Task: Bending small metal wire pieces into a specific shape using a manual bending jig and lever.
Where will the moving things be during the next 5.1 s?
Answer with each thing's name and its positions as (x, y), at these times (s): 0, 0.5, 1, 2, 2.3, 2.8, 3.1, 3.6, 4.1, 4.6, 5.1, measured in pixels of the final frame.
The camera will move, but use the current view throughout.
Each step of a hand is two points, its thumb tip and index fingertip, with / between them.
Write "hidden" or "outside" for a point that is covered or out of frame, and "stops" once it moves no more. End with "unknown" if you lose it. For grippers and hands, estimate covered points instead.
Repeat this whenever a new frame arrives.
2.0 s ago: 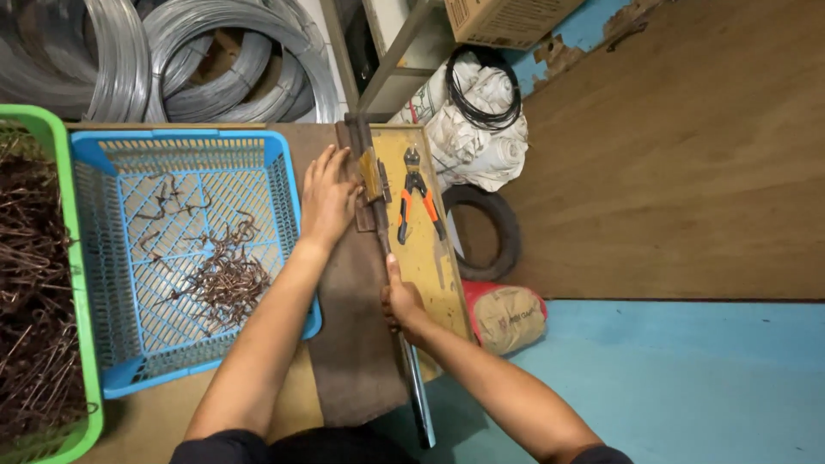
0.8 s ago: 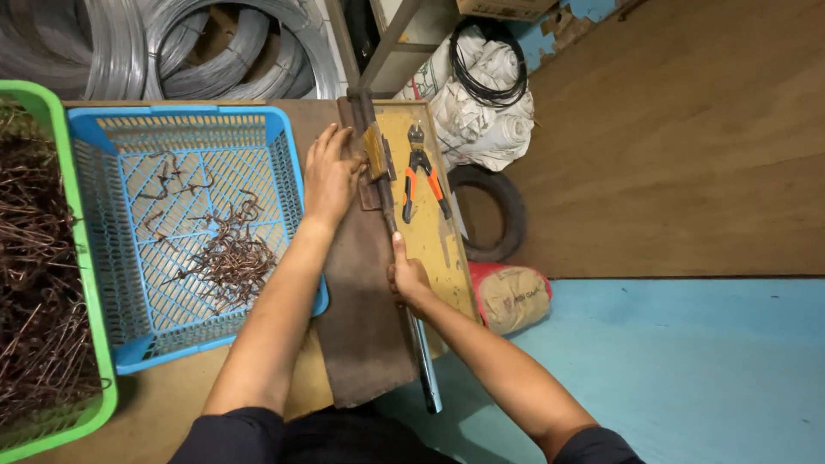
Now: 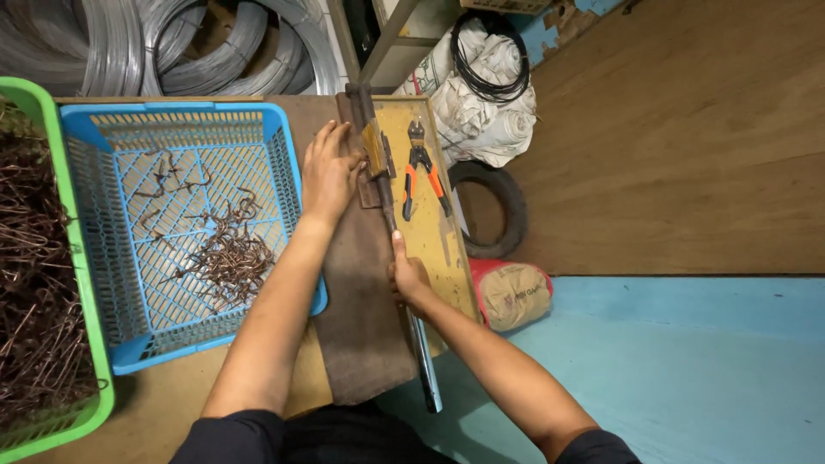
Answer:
long metal jig lever with chrome handle: (401, 255) (400, 255) (401, 254) (400, 252) (398, 254) (396, 257) (395, 258) (404, 255) (438, 235) (433, 236) (398, 258)
small copper-colored wire piece: hidden hidden hidden hidden hidden hidden hidden (358, 174) (363, 177) (367, 193) (282, 198)
left hand: (365, 165)/(364, 158) (364, 166)/(363, 162) (364, 166)/(363, 161) (365, 164)/(363, 161) (364, 164)/(363, 161) (362, 165)/(361, 161) (360, 164)/(360, 161) (361, 174)/(360, 166) (363, 182)/(362, 177) (367, 199)/(363, 190) (275, 220)/(275, 213)
right hand: (394, 237)/(386, 281) (392, 238)/(385, 282) (394, 237)/(387, 280) (389, 235)/(384, 275) (395, 236)/(388, 265) (392, 245)/(391, 257) (385, 251)/(400, 255) (394, 244)/(406, 246) (419, 215)/(433, 215) (415, 223)/(428, 221) (389, 251)/(403, 254)

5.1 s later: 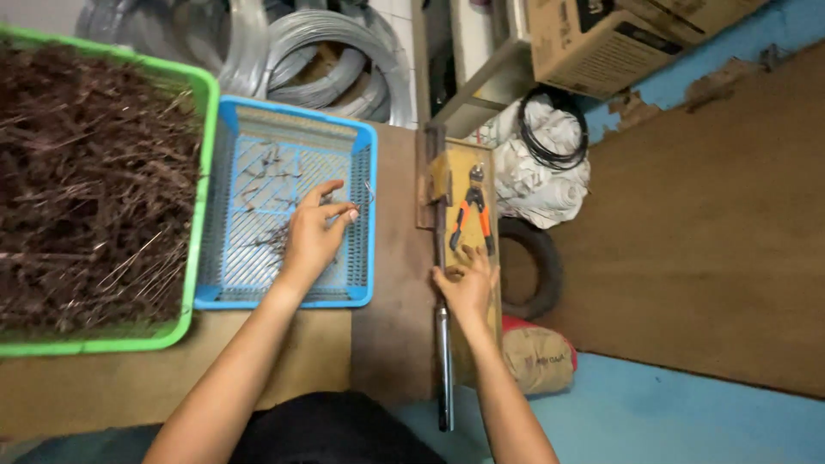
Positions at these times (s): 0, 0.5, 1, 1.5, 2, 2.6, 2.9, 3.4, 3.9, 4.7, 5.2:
long metal jig lever with chrome handle: (441, 278) (439, 276) (439, 276) (439, 276) (439, 276) (439, 276) (439, 276) (444, 285) (442, 285) (469, 277) (447, 286)
small copper-colored wire piece: (365, 197) (311, 217) hidden hidden hidden hidden hidden hidden hidden hidden hidden
small copper-colored wire piece: hidden hidden hidden hidden (199, 215) (307, 224) (355, 222) (408, 194) (413, 185) (424, 194) (428, 190)
left hand: (354, 214)/(356, 208) (314, 246)/(315, 245) (251, 243)/(250, 247) (206, 260)/(197, 248) (204, 250)/(201, 245) (299, 238)/(304, 233) (332, 233)/(337, 225) (388, 198)/(389, 194) (398, 191)/(396, 189) (418, 197)/(413, 192) (430, 190)/(426, 187)
right hand: (435, 270)/(446, 275) (338, 239)/(337, 220) (226, 206)/(223, 196) (137, 249)/(139, 245) (196, 202)/(198, 189) (306, 215)/(312, 211) (373, 204)/(374, 213) (444, 231)/(463, 233) (434, 268)/(448, 272) (461, 254)/(474, 257) (442, 262)/(455, 266)

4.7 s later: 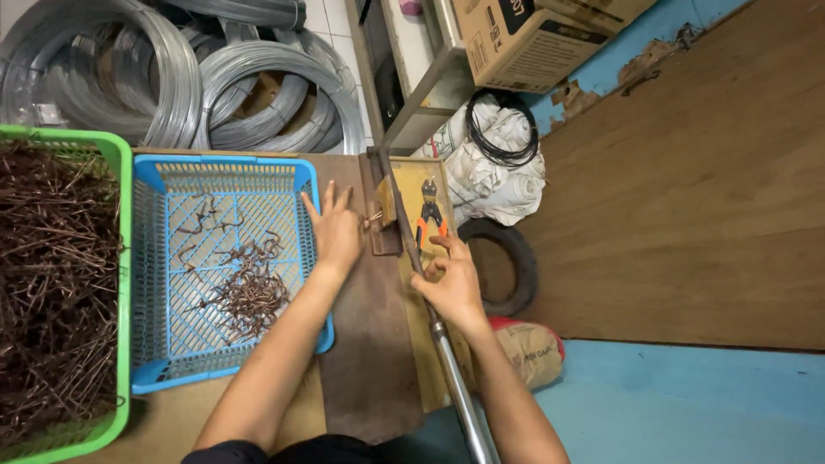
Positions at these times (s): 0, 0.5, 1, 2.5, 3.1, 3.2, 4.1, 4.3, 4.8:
long metal jig lever with chrome handle: (428, 302) (410, 312) (421, 306) (408, 311) (408, 303) stops
left hand: (367, 225)/(361, 221) (377, 216)/(373, 214) stops
right hand: (415, 281)/(429, 282) (399, 290)/(413, 292) (407, 284)/(422, 287) (395, 285)/(407, 293) (410, 265)/(401, 311) (409, 265)/(402, 312) (398, 273)/(390, 317) stops

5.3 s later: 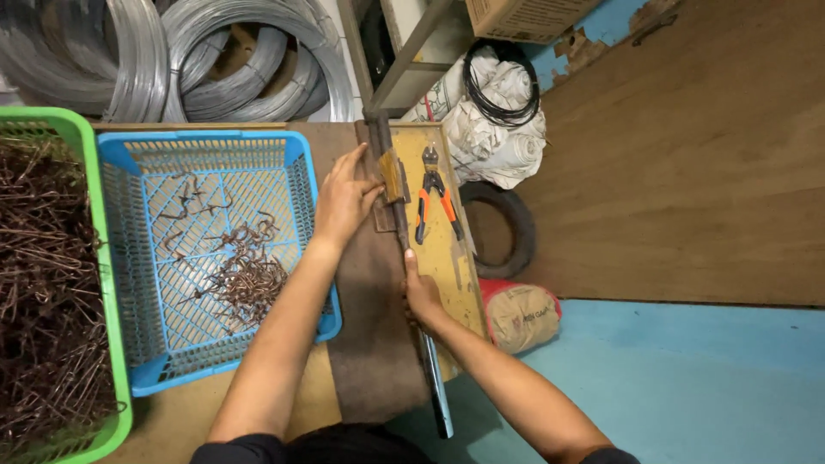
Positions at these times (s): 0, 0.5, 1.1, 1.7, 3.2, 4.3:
long metal jig lever with chrome handle: (412, 277) (412, 278) (411, 278) (413, 283) (420, 290) (406, 294)
small copper-colored wire piece: hidden hidden hidden hidden (371, 229) (238, 236)
left hand: (381, 191)/(381, 188) (381, 192)/(380, 186) (382, 191)/(382, 186) (381, 192)/(380, 187) (356, 238)/(354, 231) (221, 244)/(220, 238)
right hand: (406, 255)/(396, 294) (405, 257)/(397, 294) (406, 256)/(396, 295) (400, 265)/(412, 270) (410, 269)/(423, 269) (246, 226)/(247, 219)

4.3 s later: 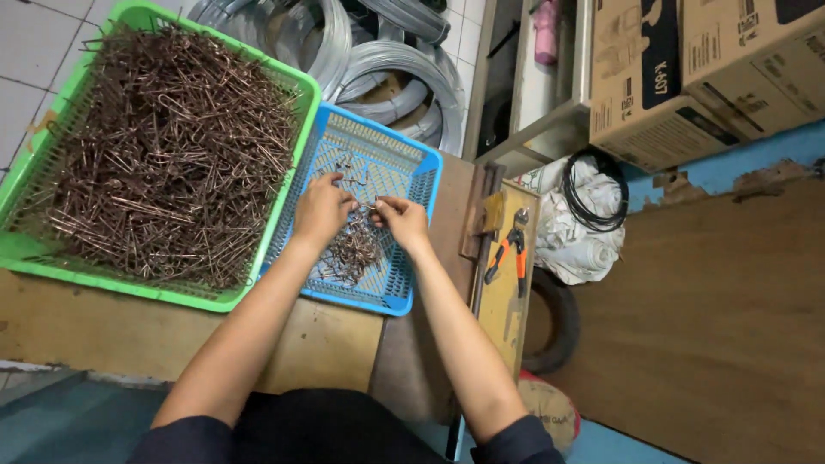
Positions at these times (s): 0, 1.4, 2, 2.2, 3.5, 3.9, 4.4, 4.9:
small copper-colored wire piece: hidden hidden hidden hidden hidden (278, 170) (418, 200) (462, 213)
left hand: (355, 206)/(355, 202) (135, 210)/(104, 184) (121, 207)/(99, 183) (120, 208)/(98, 185) (145, 152)/(146, 145) (261, 185)/(265, 174) (397, 206)/(401, 204) (446, 211)/(444, 210)
right hand: (372, 203)/(373, 199) (162, 177)/(174, 169) (128, 154)/(123, 138) (127, 179)/(107, 175) (222, 174)/(228, 143) (297, 157)/(303, 155) (437, 192)/(432, 201) (481, 285)/(496, 288)

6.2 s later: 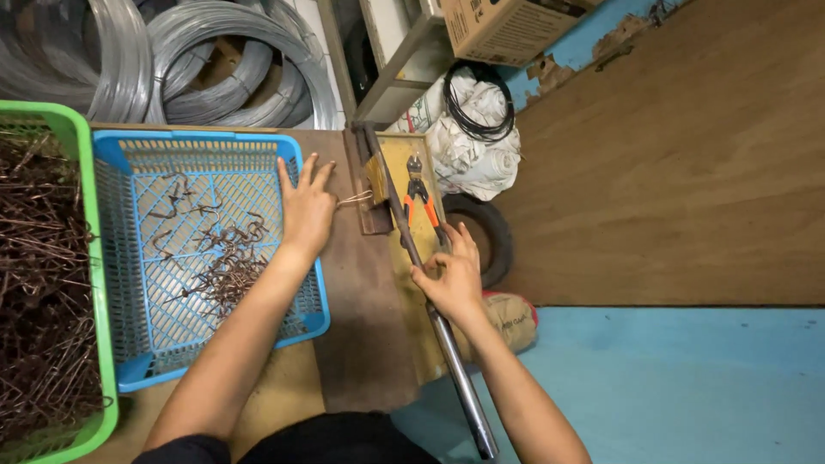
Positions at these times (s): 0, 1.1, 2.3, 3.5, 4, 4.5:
long metal jig lever with chrome handle: (421, 278) (424, 281) (405, 291) (401, 281) stops
left hand: (344, 204)/(337, 204) (349, 196)/(351, 194) (357, 195)/(359, 200) (372, 194)/(367, 194) stops
right hand: (412, 273)/(426, 273) (415, 274)/(429, 277) (394, 282)/(411, 289) (400, 264)/(397, 304) (401, 265)/(396, 304) (394, 267)/(384, 309)

